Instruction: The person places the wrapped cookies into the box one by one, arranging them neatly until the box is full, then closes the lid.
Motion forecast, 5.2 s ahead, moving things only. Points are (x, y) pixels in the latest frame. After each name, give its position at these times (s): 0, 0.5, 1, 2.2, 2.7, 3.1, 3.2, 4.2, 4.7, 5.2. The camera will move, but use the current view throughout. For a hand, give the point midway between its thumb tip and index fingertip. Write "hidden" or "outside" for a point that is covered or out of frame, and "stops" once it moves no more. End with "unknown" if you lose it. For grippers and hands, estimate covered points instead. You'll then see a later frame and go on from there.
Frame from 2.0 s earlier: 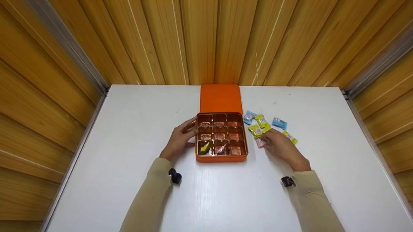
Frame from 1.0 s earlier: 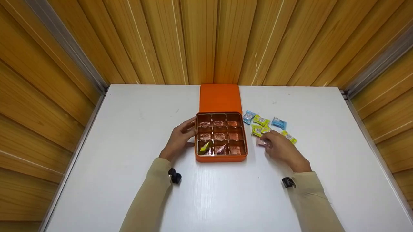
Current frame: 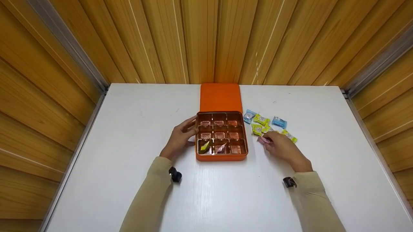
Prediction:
pink wrapped cookie: (263, 140) (263, 141) (262, 140) (256, 136) (251, 138) (245, 140) (244, 141) (238, 146) stops
right hand: (266, 144) (266, 145) (264, 144) (259, 140) (254, 142) (248, 144) (247, 145) (240, 150) stops

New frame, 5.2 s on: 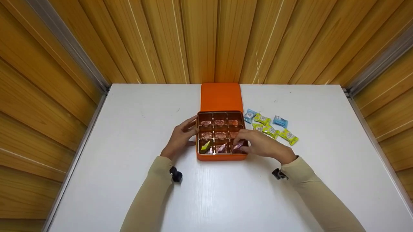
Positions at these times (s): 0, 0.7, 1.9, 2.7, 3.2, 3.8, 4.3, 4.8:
right hand: (240, 150) (240, 151) (244, 146) (256, 138) (269, 135) (283, 135) (289, 137) (291, 140)

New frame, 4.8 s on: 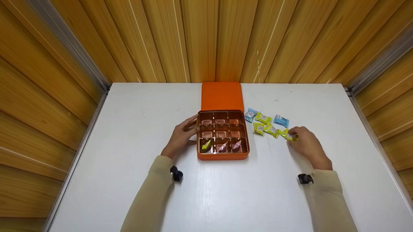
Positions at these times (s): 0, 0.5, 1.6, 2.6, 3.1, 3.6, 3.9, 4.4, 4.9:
yellow wrapped cookie: (288, 135) (289, 137) (290, 136) (288, 136) (287, 134) (283, 133) (280, 132) (274, 130) (267, 128)
right hand: (292, 139) (294, 141) (295, 139) (291, 138) (290, 137) (283, 135) (281, 134) (274, 133) (266, 131)

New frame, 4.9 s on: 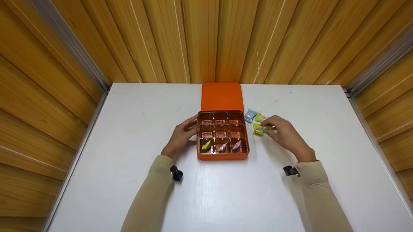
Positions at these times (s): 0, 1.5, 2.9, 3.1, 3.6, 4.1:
yellow wrapped cookie: (267, 128) (239, 126) (214, 127) (211, 128) (208, 130) (207, 131)
right hand: (266, 131) (239, 130) (214, 132) (213, 133) (209, 134) (207, 136)

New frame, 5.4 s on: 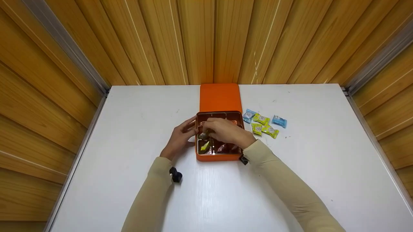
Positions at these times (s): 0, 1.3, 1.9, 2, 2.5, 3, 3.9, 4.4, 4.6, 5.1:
right hand: (209, 136) (225, 130) (234, 129) (236, 128) (243, 128) (251, 128) (265, 128) (270, 129) (271, 129) (272, 133)

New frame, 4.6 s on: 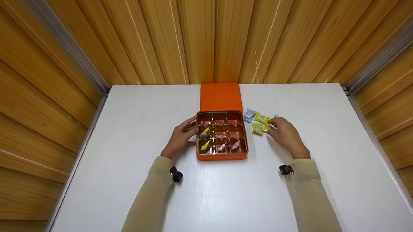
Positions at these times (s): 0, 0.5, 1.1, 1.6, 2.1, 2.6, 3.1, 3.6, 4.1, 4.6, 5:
yellow wrapped cookie: (267, 128) (267, 130) (268, 131) (270, 131) (271, 130) (270, 130) (270, 129) (268, 126) (265, 124) (260, 123) (255, 122)
right hand: (272, 129) (273, 132) (273, 133) (274, 133) (275, 132) (276, 132) (275, 131) (273, 128) (268, 125) (264, 124) (257, 123)

